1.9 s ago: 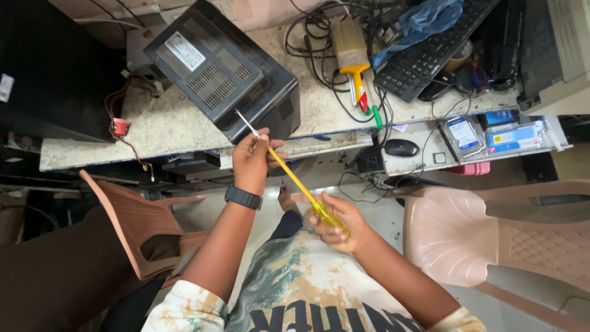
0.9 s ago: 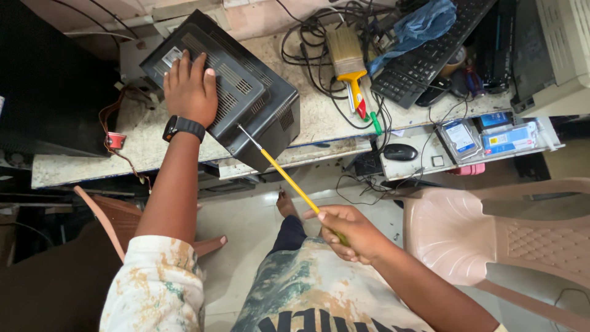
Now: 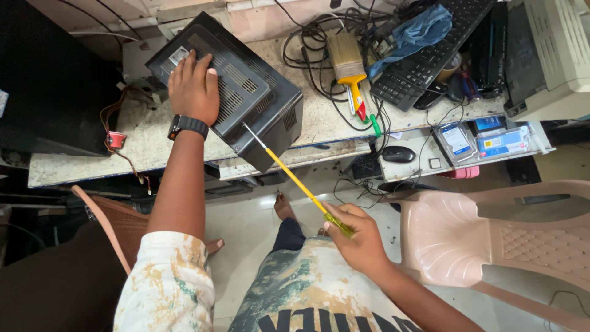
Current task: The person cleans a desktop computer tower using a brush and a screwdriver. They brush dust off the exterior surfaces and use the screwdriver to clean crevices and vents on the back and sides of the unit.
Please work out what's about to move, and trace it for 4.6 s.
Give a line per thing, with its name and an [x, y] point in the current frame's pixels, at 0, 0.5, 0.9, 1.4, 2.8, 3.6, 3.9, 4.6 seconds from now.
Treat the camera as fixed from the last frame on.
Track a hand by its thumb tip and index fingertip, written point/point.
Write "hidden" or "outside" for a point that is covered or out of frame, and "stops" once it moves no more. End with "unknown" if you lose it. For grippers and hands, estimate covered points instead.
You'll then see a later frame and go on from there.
long yellow screwdriver: [297, 181] [300, 187] [300, 186] [298, 180] [303, 182] [310, 180] [311, 184] [312, 176]
left hand: [212, 72]/[208, 55] [212, 72]/[210, 56] [212, 71]/[210, 56] [212, 73]/[210, 58] [256, 165]/[243, 163] [297, 170]/[294, 160] [296, 171]/[297, 160] [280, 154]/[282, 141]
right hand: [327, 225]/[324, 201] [331, 222]/[322, 217] [329, 217]/[321, 223] [327, 221]/[326, 219] [336, 226]/[338, 208] [348, 228]/[349, 206] [359, 221]/[345, 216] [346, 224]/[350, 210]

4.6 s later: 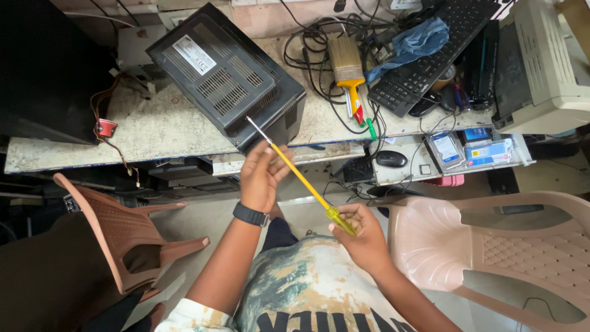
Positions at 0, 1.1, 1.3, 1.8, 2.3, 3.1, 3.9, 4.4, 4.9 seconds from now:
long yellow screwdriver: [301, 176] [327, 171] [333, 172] [334, 173] [345, 180] [343, 184] [345, 142] [327, 130] [318, 133]
left hand: [270, 152]/[272, 139] [233, 116]/[242, 113] [233, 118]/[242, 115] [239, 115]/[249, 112] [239, 122]/[245, 119] [240, 124]/[244, 122] [175, 153]/[172, 152] [143, 137]/[144, 137] [145, 143]/[139, 141]
right hand: [332, 224]/[336, 211] [357, 219]/[364, 212] [358, 219]/[366, 212] [358, 219]/[366, 213] [364, 223]/[372, 217] [362, 223]/[371, 218] [355, 191]/[346, 183] [329, 181]/[326, 174] [314, 179]/[312, 171]

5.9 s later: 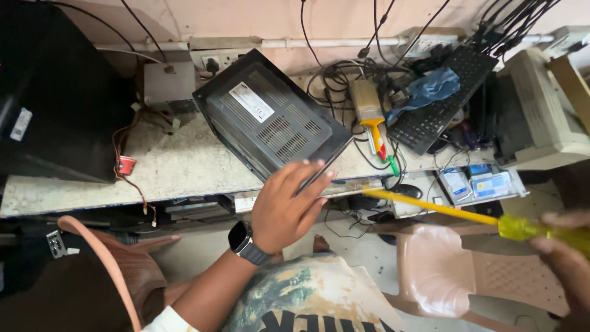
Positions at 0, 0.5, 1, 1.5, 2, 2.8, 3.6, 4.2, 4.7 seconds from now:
long yellow screwdriver: [461, 214] [327, 144] [303, 142] [300, 145] [303, 144] [304, 148] [311, 145] [313, 140] [311, 152]
left hand: [321, 202]/[327, 177] [315, 191]/[315, 176] [299, 183]/[302, 169] [297, 183]/[301, 171] [299, 183]/[303, 171] [301, 184]/[301, 176] [308, 184]/[301, 163] [305, 177]/[300, 165] [305, 181]/[305, 167]
right hand: [526, 235]/[533, 219] [329, 137]/[330, 59] [306, 144]/[296, 78] [302, 150]/[290, 92] [305, 151]/[294, 92] [312, 158]/[303, 100] [333, 136]/[313, 96] [316, 142]/[327, 80] [324, 159]/[309, 107]

